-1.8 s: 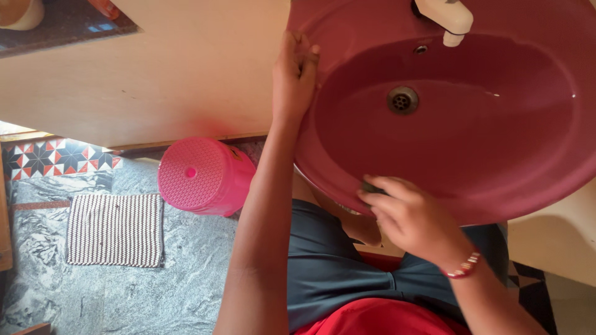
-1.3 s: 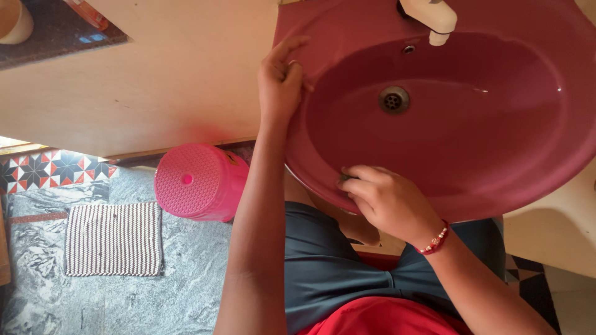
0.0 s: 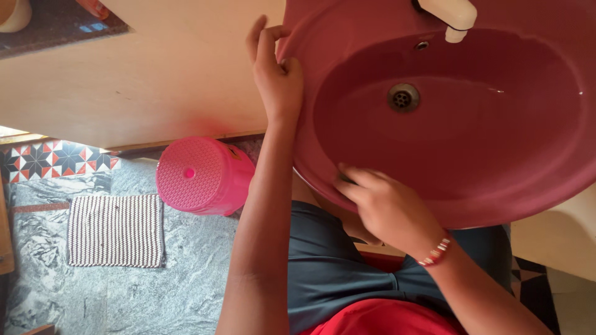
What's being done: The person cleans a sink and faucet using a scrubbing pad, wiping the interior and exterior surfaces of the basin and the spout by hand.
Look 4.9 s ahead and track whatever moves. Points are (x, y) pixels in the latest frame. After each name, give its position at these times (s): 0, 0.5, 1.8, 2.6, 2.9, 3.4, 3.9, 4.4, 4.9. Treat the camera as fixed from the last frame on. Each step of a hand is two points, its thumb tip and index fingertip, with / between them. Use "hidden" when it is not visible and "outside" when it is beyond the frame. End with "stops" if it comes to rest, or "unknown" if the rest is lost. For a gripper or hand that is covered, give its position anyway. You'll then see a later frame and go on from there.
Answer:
green scrubbing pad: (345, 176) (335, 181) (378, 184) (389, 193) (355, 186) (371, 195) (406, 199) (462, 193) (368, 177)
left hand: (284, 64)/(288, 36) (301, 61)/(310, 55) (320, 51)/(306, 69) (308, 68)/(310, 63) (327, 61)/(313, 16) (317, 57)/(313, 29) (317, 56)/(314, 42) (318, 57)/(315, 54) (305, 71)/(307, 70)
right hand: (365, 195)/(343, 180) (346, 202)/(338, 186) (382, 198)/(374, 190) (386, 199)/(378, 179) (366, 199)/(359, 184) (383, 212)/(376, 192) (419, 207)/(410, 187) (481, 197)/(469, 182) (369, 203)/(365, 175)

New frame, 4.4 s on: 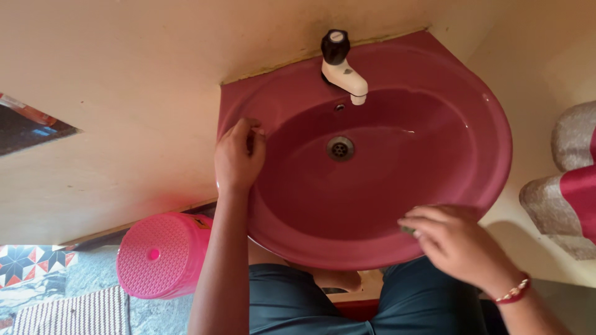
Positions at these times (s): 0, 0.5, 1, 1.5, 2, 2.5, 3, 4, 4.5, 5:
green scrubbing pad: (408, 228) (324, 229) (284, 166) (249, 110) (235, 157) (272, 219) hidden hidden (266, 207) (407, 227)
left hand: (259, 131)/(256, 129) (249, 144)/(250, 144) (231, 124)/(223, 132) (206, 128)/(203, 122) (162, 144)/(181, 127) (178, 133)/(187, 126) (144, 191)/(148, 183) (204, 112)/(207, 107) (202, 110)/(207, 107) (211, 110)/(217, 111)
right hand: (424, 229)/(412, 216) (329, 254)/(321, 227) (265, 236)/(251, 196) (243, 156)/(237, 119) (243, 205)/(224, 170) (285, 273)/(261, 235) (217, 194)/(204, 160) (289, 118)/(281, 98) (286, 220)/(273, 219) (398, 251)/(395, 237)

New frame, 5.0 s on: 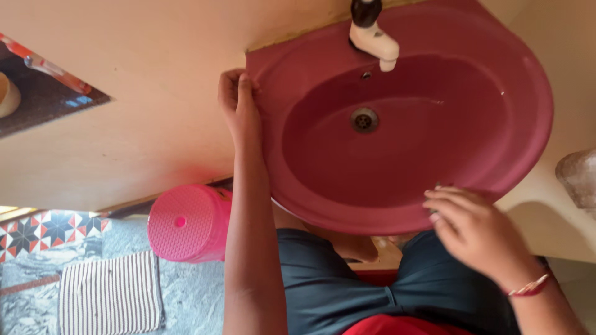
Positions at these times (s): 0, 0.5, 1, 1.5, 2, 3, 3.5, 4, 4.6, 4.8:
green scrubbing pad: (438, 197) (457, 187) (477, 177) (499, 165) hidden hidden (528, 144) (537, 173) (530, 200) (512, 183)
left hand: (244, 77)/(250, 79) (246, 75)/(250, 73) (254, 77)/(256, 77) (254, 79)/(257, 77) (255, 78)/(258, 78) (258, 74)/(262, 76) (260, 75)/(264, 78) (267, 75)/(269, 78) stops
right hand: (427, 220)/(424, 207) (369, 238)/(369, 206) (369, 241)/(378, 205) (456, 211)/(470, 177) (463, 120)/(504, 71) (490, 76)/(471, 68) (530, 165)/(512, 154) (528, 175)/(532, 150) (518, 199)/(507, 180) (515, 183)/(511, 161)

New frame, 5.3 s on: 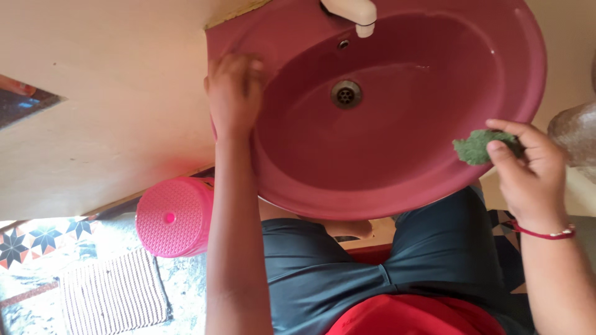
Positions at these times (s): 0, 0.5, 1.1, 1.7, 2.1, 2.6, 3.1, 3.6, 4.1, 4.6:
green scrubbing pad: (484, 147) (524, 186) (501, 145) hidden hidden hidden (274, 143) (295, 130) (315, 118) (333, 106)
left hand: (258, 66)/(258, 64) (502, 124)/(507, 81) (368, 107)/(370, 102) (206, 64)/(203, 61) (209, 65)/(209, 63) (212, 67)/(214, 68) (214, 67)/(216, 70) (215, 69)/(214, 72) (218, 68)/(217, 71) (224, 70)/(221, 71)
right hand: (490, 145)/(491, 126) (540, 183)/(540, 174) (506, 146)/(516, 125) (324, 233)/(324, 185) (356, 199)/(368, 177) (382, 151)/(419, 144) (279, 167)/(276, 144) (305, 121)/(308, 89) (355, 140)/(364, 109) (337, 148)/(332, 114)

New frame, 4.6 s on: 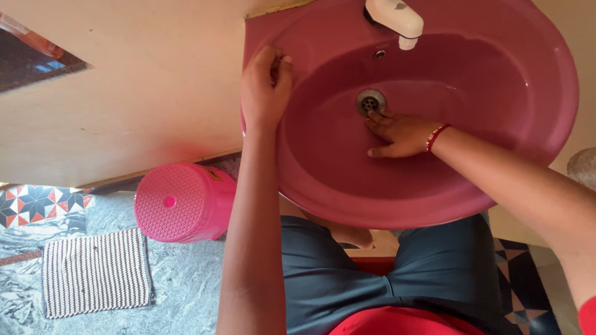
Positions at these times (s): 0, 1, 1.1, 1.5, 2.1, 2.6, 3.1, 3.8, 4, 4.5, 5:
green scrubbing pad: (374, 114) (372, 104) (373, 104) (370, 106) (373, 108) (422, 175) (380, 129) (372, 104) (370, 105) (371, 102) (369, 107)
left hand: (286, 58)/(282, 60) (288, 57)/(284, 58) (289, 58)/(286, 59) (290, 59)/(286, 59) (292, 59)/(286, 60) (292, 57)/(287, 58) (292, 60)/(288, 61) (293, 60)/(288, 61) (294, 61)/(288, 62) (298, 62)/(291, 62) (298, 64)/(292, 63)
right hand: (373, 155)/(370, 122) (388, 130)/(372, 109) (389, 132)/(372, 107) (383, 124)/(369, 109) (380, 115)/(370, 114) (418, 181)/(412, 177) (384, 119)/(373, 116) (387, 126)/(369, 111) (389, 126)/(369, 110) (383, 132)/(369, 111) (377, 109)/(369, 104)

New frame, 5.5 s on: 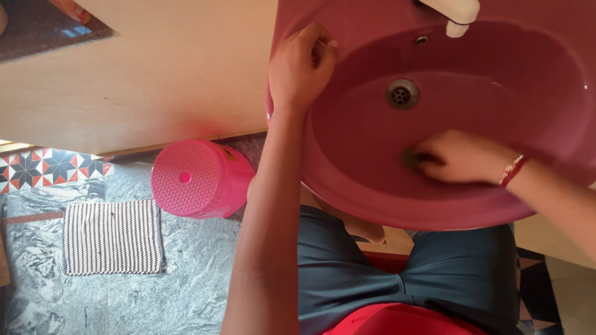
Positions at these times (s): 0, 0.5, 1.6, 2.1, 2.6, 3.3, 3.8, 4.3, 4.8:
green scrubbing pad: (416, 159) (459, 166) (395, 178) (407, 183) (422, 186) (392, 173) (375, 174) (349, 162) (381, 177)
right hand: (424, 165)/(410, 153) (455, 172)/(470, 174) (417, 177)/(401, 170) (428, 182)/(415, 177) (441, 181)/(436, 175) (397, 172)/(414, 190) (374, 187)/(375, 171) (340, 176)/(337, 154) (376, 187)/(387, 187)

